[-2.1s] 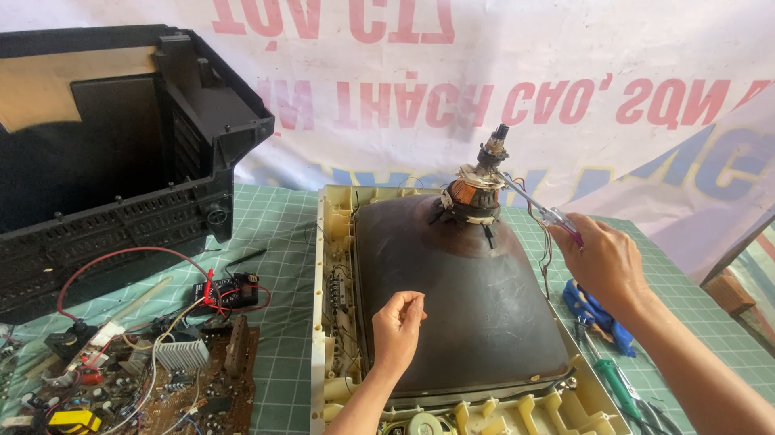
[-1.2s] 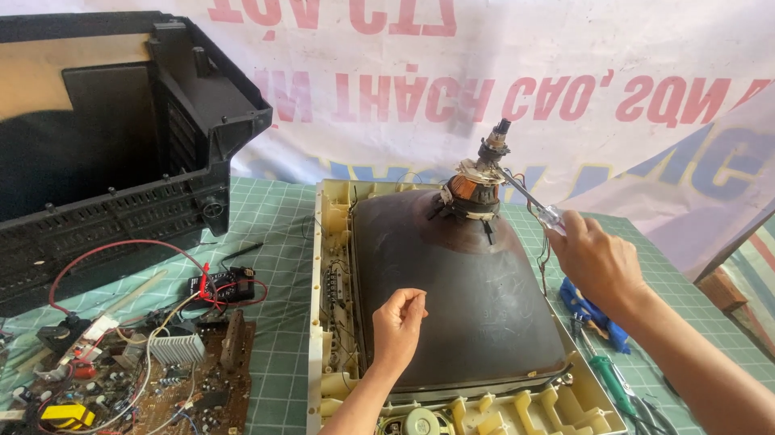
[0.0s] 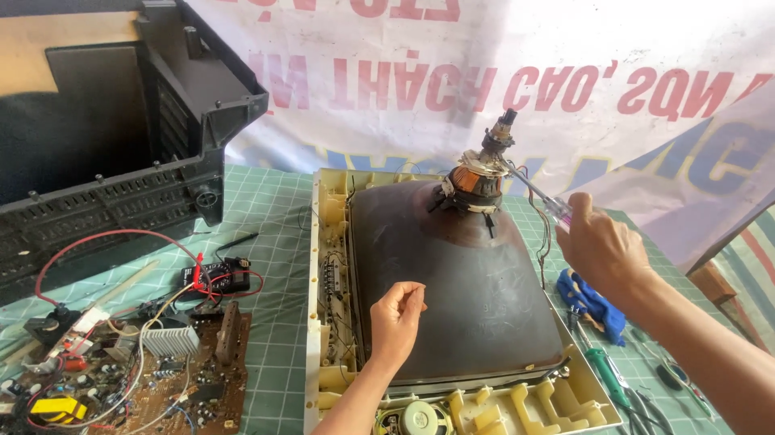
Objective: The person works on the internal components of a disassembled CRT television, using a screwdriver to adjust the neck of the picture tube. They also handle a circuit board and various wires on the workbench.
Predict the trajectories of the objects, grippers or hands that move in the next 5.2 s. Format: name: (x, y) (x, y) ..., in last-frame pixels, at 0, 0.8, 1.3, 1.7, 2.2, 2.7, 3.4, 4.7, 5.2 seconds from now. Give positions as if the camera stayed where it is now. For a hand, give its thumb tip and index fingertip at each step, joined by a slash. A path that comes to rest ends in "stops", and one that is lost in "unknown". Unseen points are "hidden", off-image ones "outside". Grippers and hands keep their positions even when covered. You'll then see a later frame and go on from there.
right hand: (563, 228)/(579, 217) (557, 229)/(568, 225) (562, 229)/(583, 200) (558, 218)/(574, 242) (564, 226)/(572, 209) (569, 227)/(577, 207) (559, 226)/(570, 206) (562, 225)/(571, 205) (573, 229)/(577, 220)

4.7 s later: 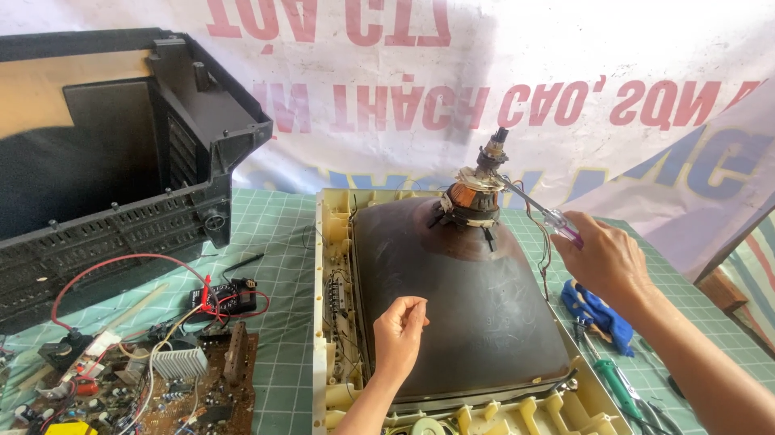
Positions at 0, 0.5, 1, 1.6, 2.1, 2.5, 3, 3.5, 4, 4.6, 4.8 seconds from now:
screwdriver with clear purple handle: (545, 213) (545, 213) (541, 217) (539, 217) (538, 214) (535, 217) (534, 230) (538, 236) (527, 224) (538, 214) (535, 213)
left hand: (423, 306)/(429, 306) (424, 307)/(429, 306) (424, 307)/(429, 307) (424, 307)/(429, 306) (424, 308)/(428, 307) (425, 306)/(429, 306) (462, 311)/(460, 299) (558, 281)/(568, 256) (584, 268)/(581, 245) (608, 262)/(584, 260) (593, 265)/(569, 263)
right hand: (557, 235)/(565, 215) (568, 238)/(571, 230) (549, 243)/(568, 236) (543, 233)/(551, 241) (542, 238)/(565, 230) (548, 224)/(550, 254) (545, 231)/(540, 242) (529, 230)/(518, 235) (506, 222)/(491, 225) (517, 219)/(499, 222) (512, 218)/(503, 229)

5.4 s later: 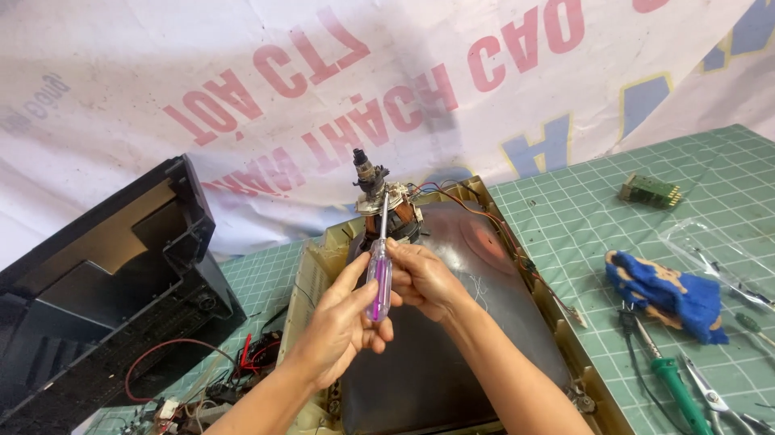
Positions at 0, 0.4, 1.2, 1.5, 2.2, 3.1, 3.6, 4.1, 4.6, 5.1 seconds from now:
screwdriver with clear purple handle: (380, 251) (363, 246) (368, 246) (370, 246) (372, 246) (370, 245) (373, 243) (376, 244) (371, 268) (410, 237)
left hand: (375, 282)/(369, 251) (365, 269)/(370, 261) (365, 271)/(371, 246) (368, 266)/(370, 268) (380, 288)/(378, 265) (379, 280)/(369, 256) (385, 285)/(378, 254) (381, 279)/(381, 254) (377, 317)/(359, 284) (325, 374)/(306, 353)
right hand: (386, 242)/(395, 267) (376, 249)/(365, 261) (379, 244)/(392, 280) (374, 247)/(383, 278) (384, 241)/(386, 268) (377, 242)/(385, 273) (379, 242)/(371, 270) (383, 242)/(381, 268) (379, 253)/(381, 276) (424, 270)/(436, 236)

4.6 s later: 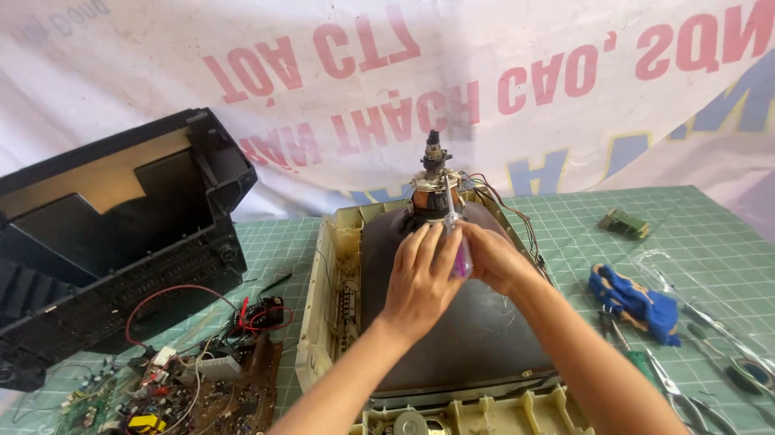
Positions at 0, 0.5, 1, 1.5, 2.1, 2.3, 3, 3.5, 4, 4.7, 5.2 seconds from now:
screwdriver with clear purple handle: (453, 226) (479, 208) (473, 205) (471, 208) (469, 206) (473, 207) (472, 206) (472, 206) (484, 203) (478, 201) (472, 206)
left hand: (461, 263)/(456, 232) (379, 319)/(365, 298) (370, 328)/(363, 307) (370, 328)/(367, 310) (368, 327)/(366, 311) (369, 328)/(368, 314) (368, 328)/(369, 316) (370, 329)/(372, 317) stops
right hand: (453, 217)/(447, 238) (491, 236)/(501, 211) (482, 230)/(502, 211) (481, 237)/(491, 215) (478, 212)/(483, 230) (484, 236)/(493, 212) (485, 234)/(495, 215) (477, 224)/(492, 204) (494, 225)/(501, 202) (487, 224)/(494, 200) (480, 232)/(492, 209)

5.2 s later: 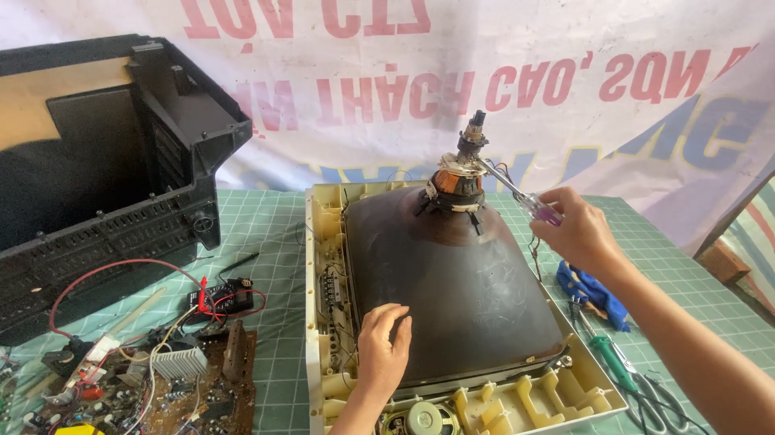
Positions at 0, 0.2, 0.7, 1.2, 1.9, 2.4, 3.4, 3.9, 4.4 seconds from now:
right hand: (535, 224)/(541, 202) (538, 211)/(549, 191) (541, 220)/(544, 197) (535, 197)/(534, 208) (528, 216)/(549, 210) (534, 214)/(545, 205) (530, 221)/(532, 216) (547, 205)/(552, 185) (538, 202)/(549, 227)

